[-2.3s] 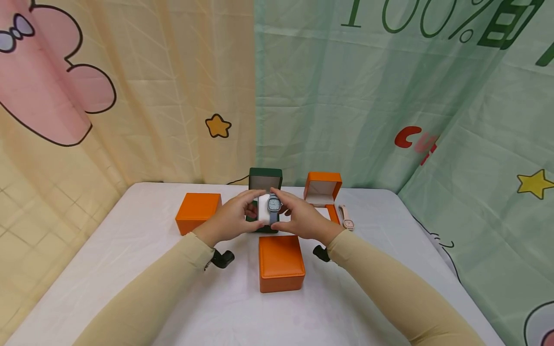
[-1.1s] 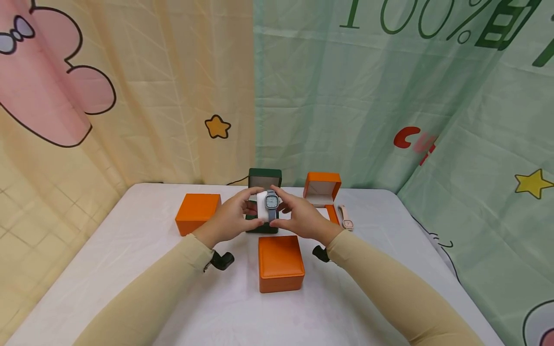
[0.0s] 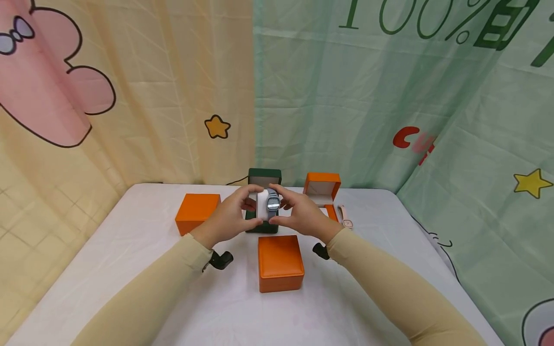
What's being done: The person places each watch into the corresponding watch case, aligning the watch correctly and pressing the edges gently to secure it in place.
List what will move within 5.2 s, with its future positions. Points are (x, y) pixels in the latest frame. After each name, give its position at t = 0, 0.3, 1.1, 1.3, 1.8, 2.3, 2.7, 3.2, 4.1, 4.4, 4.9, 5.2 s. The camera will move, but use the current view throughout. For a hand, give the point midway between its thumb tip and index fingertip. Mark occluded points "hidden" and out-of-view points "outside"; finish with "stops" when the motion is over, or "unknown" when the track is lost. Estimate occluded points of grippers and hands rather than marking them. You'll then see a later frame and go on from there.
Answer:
right hand: (268, 204) (268, 208) (269, 204) (269, 205) (269, 206) (268, 204) (268, 206) (265, 210) (263, 212) stops

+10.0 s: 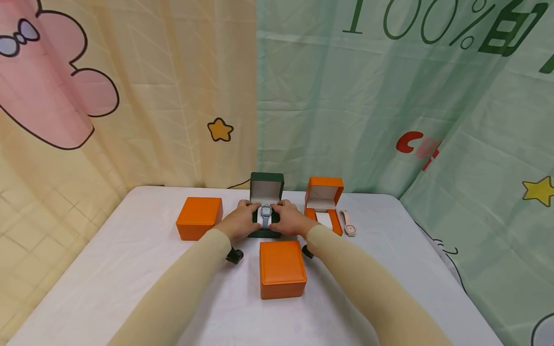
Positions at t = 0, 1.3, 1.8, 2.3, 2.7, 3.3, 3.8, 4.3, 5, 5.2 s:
left hand: (259, 216) (258, 218) (258, 218) (258, 218) (258, 218) (254, 210) (248, 175) stops
right hand: (267, 217) (266, 218) (266, 218) (266, 218) (266, 218) (272, 209) (280, 173) (278, 174) stops

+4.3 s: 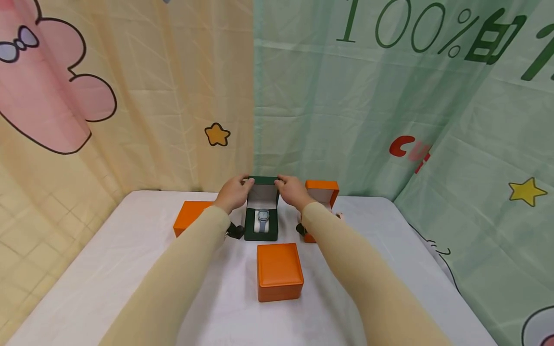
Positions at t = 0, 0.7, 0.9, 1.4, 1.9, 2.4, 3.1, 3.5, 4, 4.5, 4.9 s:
left hand: (249, 177) (248, 180) (248, 181) (248, 183) (249, 184) (249, 187) (249, 191) (248, 193) (250, 197) (249, 202) (248, 205)
right hand: (274, 178) (274, 180) (274, 181) (274, 182) (274, 184) (274, 185) (273, 189) (273, 194) (272, 198) (272, 201) (272, 205)

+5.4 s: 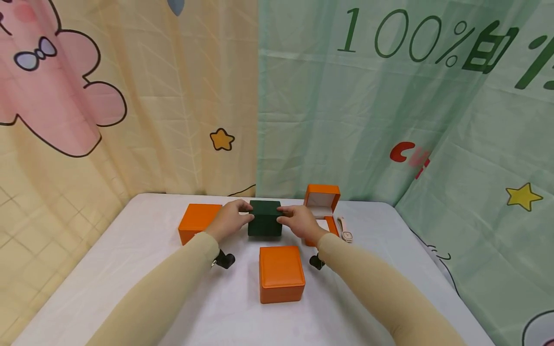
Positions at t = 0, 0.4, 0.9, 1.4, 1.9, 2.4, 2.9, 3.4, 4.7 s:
left hand: (250, 214) (250, 223) (250, 225) (250, 224) (250, 224) (250, 223) (255, 218) (282, 213) (314, 223)
right hand: (273, 215) (274, 225) (274, 226) (274, 225) (274, 225) (274, 224) (309, 207) (347, 226) (345, 235)

